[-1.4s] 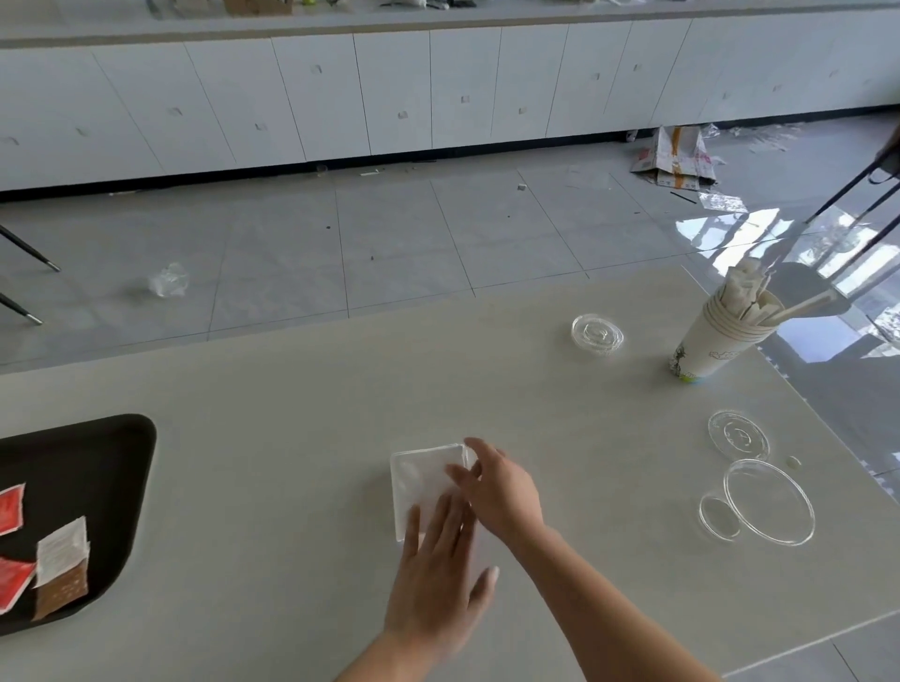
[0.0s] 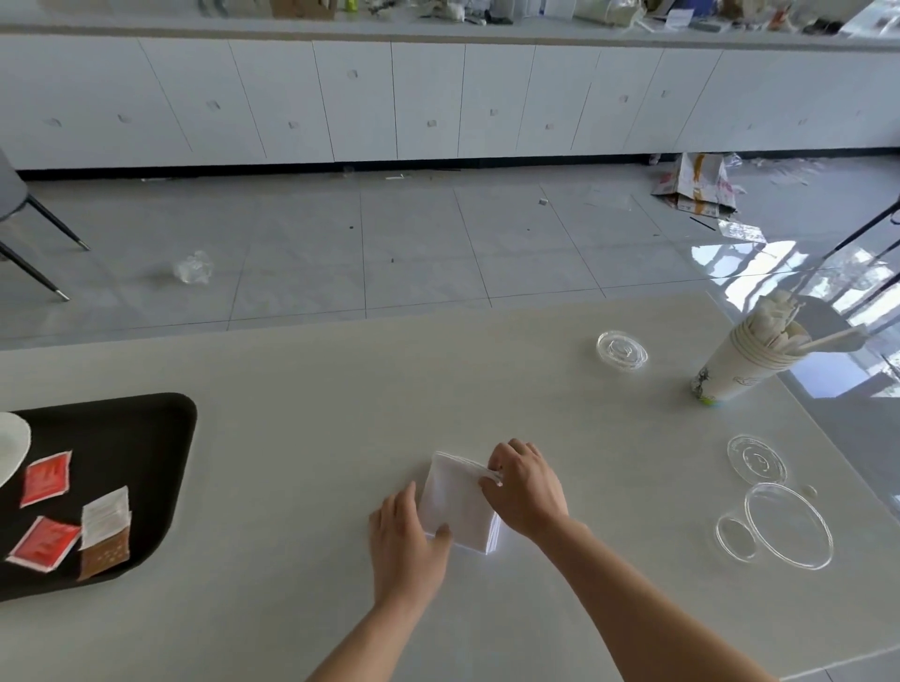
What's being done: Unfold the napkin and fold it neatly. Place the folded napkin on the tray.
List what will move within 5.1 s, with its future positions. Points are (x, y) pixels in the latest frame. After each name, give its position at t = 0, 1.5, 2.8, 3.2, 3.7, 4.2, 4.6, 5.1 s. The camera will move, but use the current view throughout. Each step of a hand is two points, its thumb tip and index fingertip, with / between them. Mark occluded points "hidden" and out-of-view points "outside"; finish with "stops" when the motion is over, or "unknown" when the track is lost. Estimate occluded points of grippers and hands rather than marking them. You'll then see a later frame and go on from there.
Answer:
white folded napkin: (460, 502) (261, 511) (125, 437) (124, 434) (132, 436) (135, 438) (120, 439) (121, 441)
red tea bag: (46, 478) (46, 478) (46, 478) (46, 478) (46, 478) (46, 478) (57, 467) (51, 518)
left hand: (444, 526)/(410, 486) (232, 535)/(235, 537) (86, 451)/(82, 433) (100, 456)/(90, 429) (108, 472)/(113, 447) (102, 489)/(106, 472) (39, 505)/(52, 456) outside/(21, 545)
right hand: (488, 477)/(493, 469) (299, 520)/(293, 492) (140, 442)/(162, 411) (143, 443)/(163, 412) (145, 458)/(163, 446) (143, 463)/(161, 447) (127, 468)/(141, 437) (73, 563)/(56, 540)

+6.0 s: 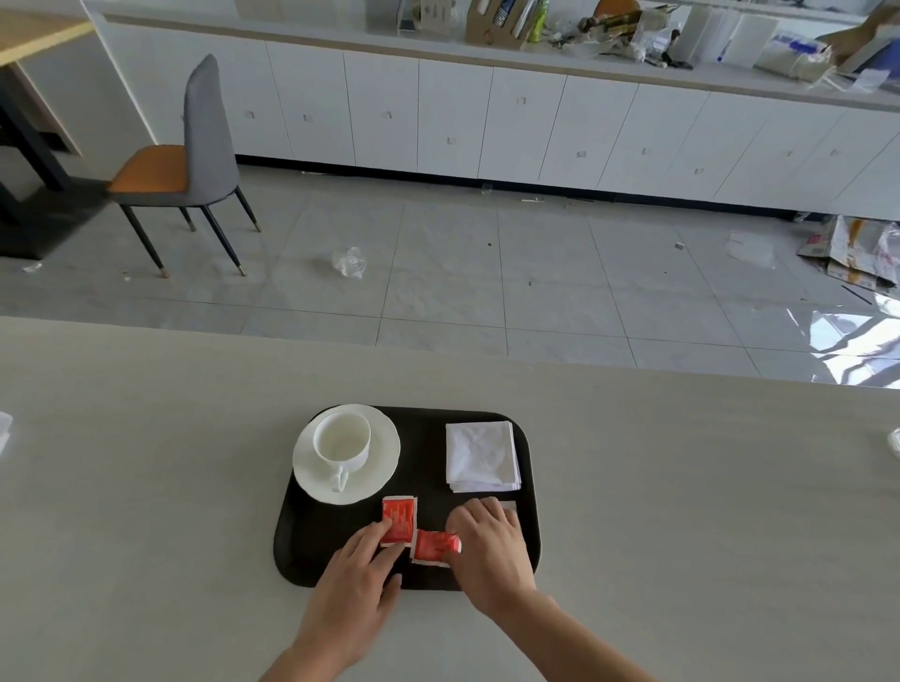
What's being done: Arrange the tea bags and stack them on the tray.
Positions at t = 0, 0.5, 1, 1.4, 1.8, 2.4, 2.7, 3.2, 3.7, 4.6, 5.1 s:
red tea bag: (399, 519) (399, 520) (397, 521) (400, 534) (389, 529) (437, 541) (433, 541) (435, 544) (434, 544) (439, 544) (443, 549)
brown and white tea bag: (509, 510) (504, 523) (504, 523) (504, 523) (504, 523) (502, 522) (501, 524) (495, 540) (491, 549) (484, 528) (487, 540)
left hand: (402, 573)/(406, 539) (391, 566)/(400, 527) (393, 576)/(388, 560) (392, 565)/(397, 539) (392, 535)/(398, 523) (427, 535)/(417, 517) (422, 533)/(417, 509) (435, 563)/(429, 535) (435, 565)/(432, 534) (425, 540)/(419, 512) (435, 536)/(432, 520)
right hand: (447, 547)/(450, 537) (438, 568)/(436, 564) (438, 568)/(431, 560) (444, 562)/(433, 557) (449, 553)/(435, 550) (508, 536)/(496, 527) (502, 559)/(503, 532) (511, 549)/(510, 556) (511, 529)/(503, 504) (461, 559)/(449, 554) (448, 536)/(433, 506)

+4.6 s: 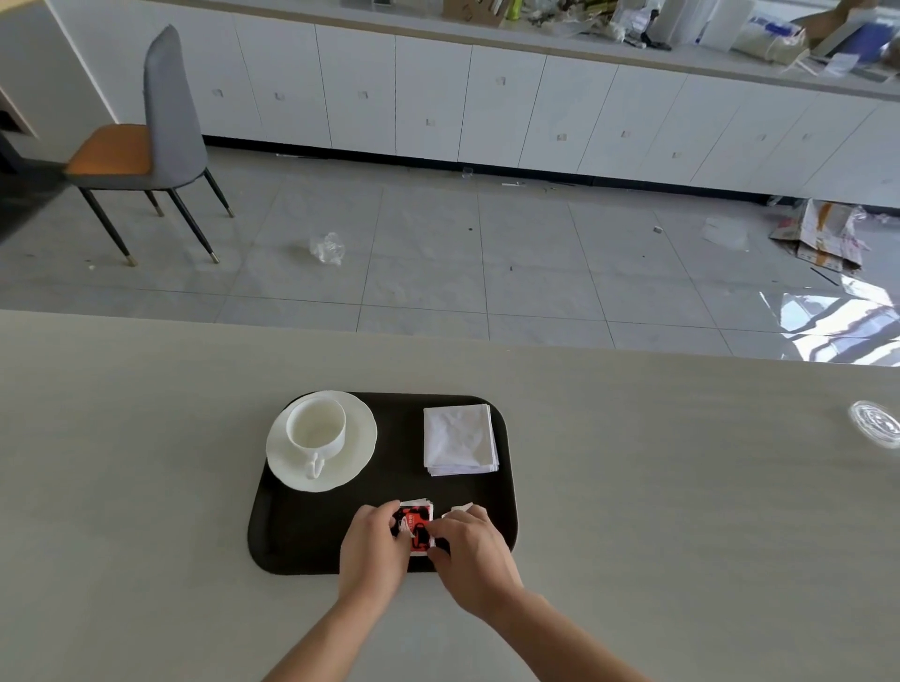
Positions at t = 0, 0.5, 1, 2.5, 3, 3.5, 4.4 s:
brown and white tea bag: (461, 510) (464, 522) (467, 533) (461, 533) stops
left hand: (402, 524)/(396, 497) (412, 519)/(409, 504) (419, 530)/(412, 494) (418, 542)/(412, 511) (416, 539)/(406, 504) (421, 520)/(413, 491) (411, 517)/(415, 491)
right hand: (438, 542)/(426, 537) (425, 519)/(410, 490) (471, 510)/(462, 485) (462, 533)/(461, 490) (472, 526)/(471, 503) (468, 519)/(452, 492) (464, 518)/(455, 497)

